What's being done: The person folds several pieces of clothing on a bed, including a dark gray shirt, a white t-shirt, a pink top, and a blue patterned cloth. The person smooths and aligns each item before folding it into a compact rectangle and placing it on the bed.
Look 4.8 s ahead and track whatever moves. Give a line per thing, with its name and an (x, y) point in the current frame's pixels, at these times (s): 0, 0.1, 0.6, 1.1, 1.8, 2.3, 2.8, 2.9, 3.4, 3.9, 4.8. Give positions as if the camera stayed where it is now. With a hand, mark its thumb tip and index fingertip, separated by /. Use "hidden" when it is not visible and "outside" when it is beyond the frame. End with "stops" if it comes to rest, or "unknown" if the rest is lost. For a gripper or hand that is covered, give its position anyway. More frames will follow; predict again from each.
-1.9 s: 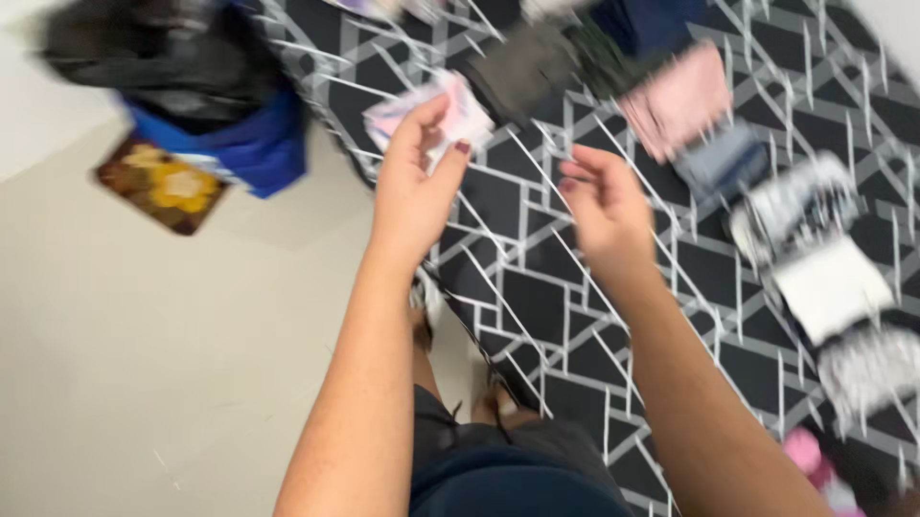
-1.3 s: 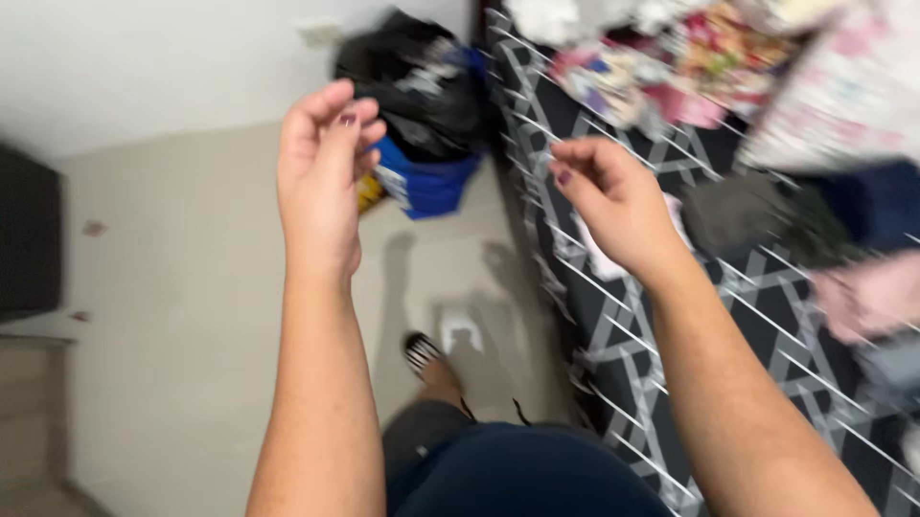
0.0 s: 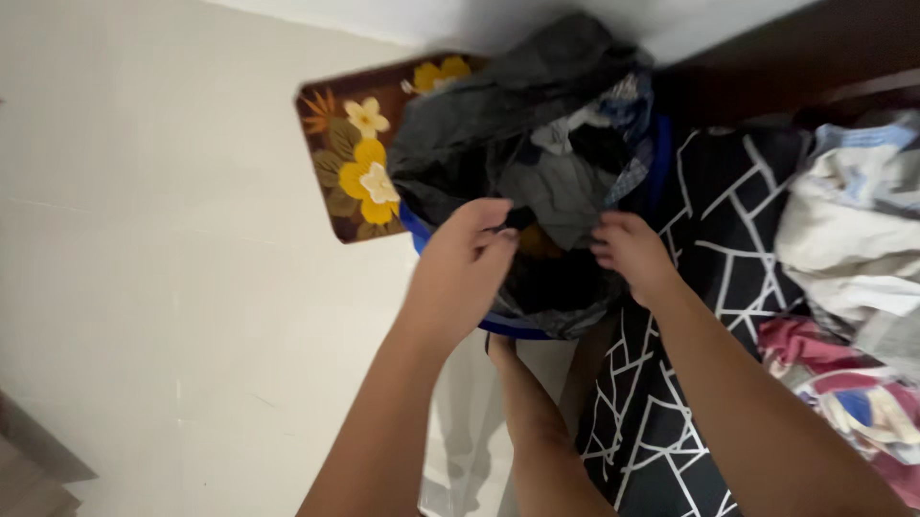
blue plaid cloth: (627, 122) (627, 122) (678, 113) (604, 241) (660, 279) outside hidden hidden outside outside outside
black plastic bag: (520, 172) (520, 172) (519, 192) (465, 170) (824, 471) stops
left hand: (509, 240)/(503, 212) (551, 227)/(541, 201) (446, 145)/(456, 178) (205, 108)/(295, 61) (485, 264)/(473, 217) (735, 309)/(746, 294) outside outside outside outside outside
right hand: (602, 225)/(601, 213) (589, 222)/(591, 209) (617, 161)/(664, 109) (590, 270)/(586, 258) (659, 308)/(658, 297) outside outside outside outside outside outside

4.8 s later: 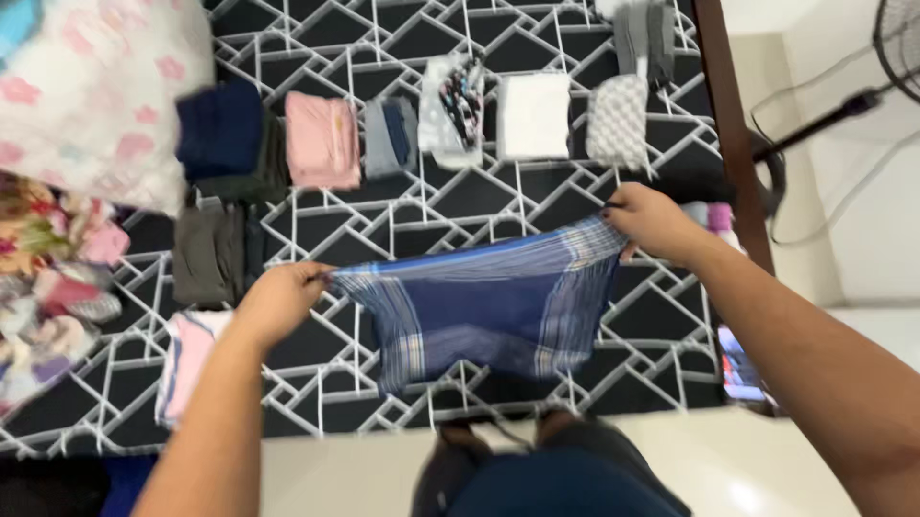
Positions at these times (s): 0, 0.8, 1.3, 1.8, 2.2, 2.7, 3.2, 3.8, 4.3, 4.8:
blue plaid cloth: (482, 306) (488, 250) (472, 330) (476, 331) (482, 325) (473, 362) (467, 300) (470, 331) stops
left hand: (332, 313)/(331, 288) (350, 288)/(350, 290) (394, 380)/(396, 382) (401, 351)/(398, 350) (411, 339)/(413, 335) (416, 378)/(397, 384) (368, 309)/(375, 313) (400, 366)/(394, 369) (404, 335)/(398, 326) (405, 338)/(406, 335)
right hand: (611, 231)/(616, 232) (618, 219)/(620, 221) (576, 353)/(579, 357) (559, 321)/(560, 320) (568, 311)/(566, 306) (545, 355)/(555, 353) (558, 279)/(552, 281) (547, 342)/(551, 343) (526, 309)/(526, 298) (532, 313)/(536, 310)

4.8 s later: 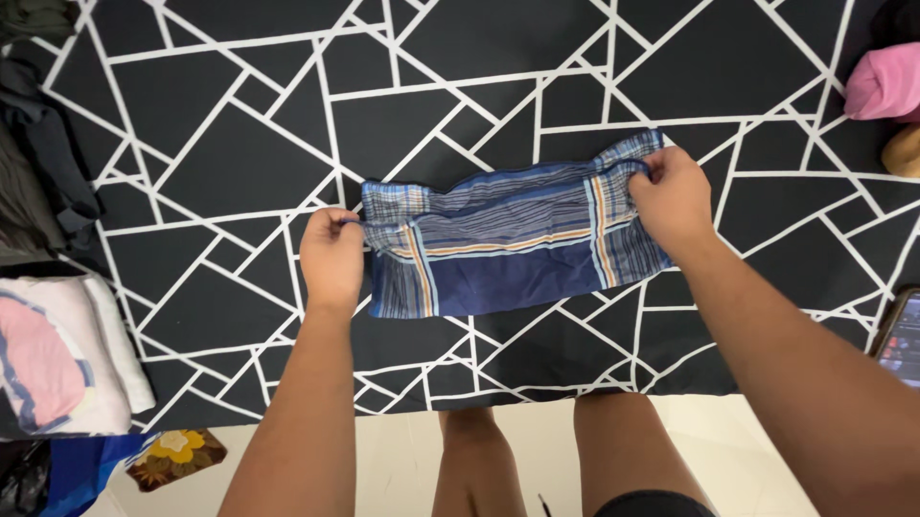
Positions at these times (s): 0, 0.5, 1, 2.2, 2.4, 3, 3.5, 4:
blue plaid cloth: (510, 240) (507, 238) (506, 237) (511, 179) (515, 172) (495, 159) stops
left hand: (354, 226)/(356, 219) (382, 212)/(375, 202) (361, 239)/(344, 238) (318, 141)/(316, 151) (314, 140)/(304, 144) (425, 175)/(437, 156) (402, 158)/(353, 115) (559, 150)/(580, 106)
right hand: (637, 176)/(647, 166) (649, 148)/(654, 143) (640, 155)/(646, 146) (693, 80)/(698, 77) (701, 76)/(708, 67) (544, 147)/(525, 113) (624, 113)/(660, 51) (619, 150)/(660, 106)

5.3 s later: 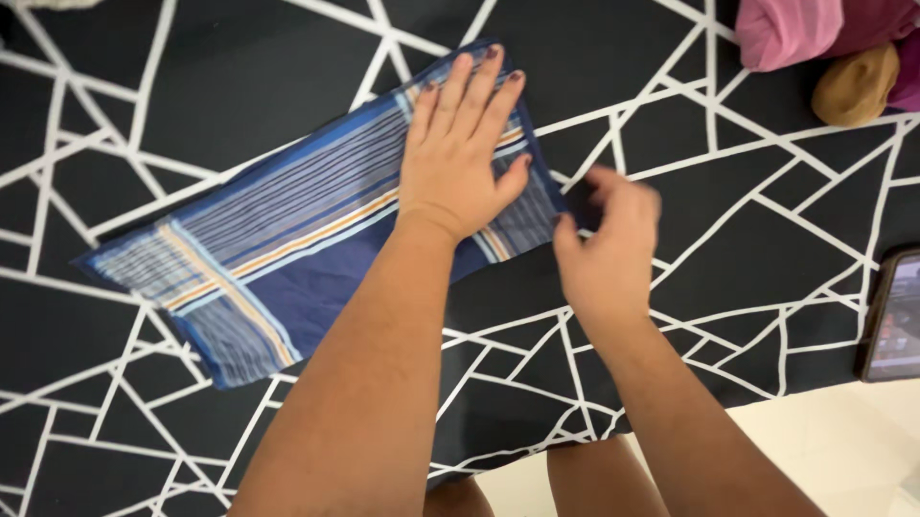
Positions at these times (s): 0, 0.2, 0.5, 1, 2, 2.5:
blue plaid cloth: (342, 233) (342, 233) (366, 218) (345, 236) (352, 231) (360, 233)
left hand: (521, 161)/(519, 81) (453, 148)/(458, 83) (232, 311)/(176, 314) (225, 308)/(203, 321) (169, 347)/(176, 355) (182, 337)/(144, 342)
right hand: (573, 211)/(594, 179) (492, 218)/(486, 168) (338, 231)/(305, 177) (386, 201)/(345, 172) (417, 211)/(409, 131) (418, 211)/(411, 131)

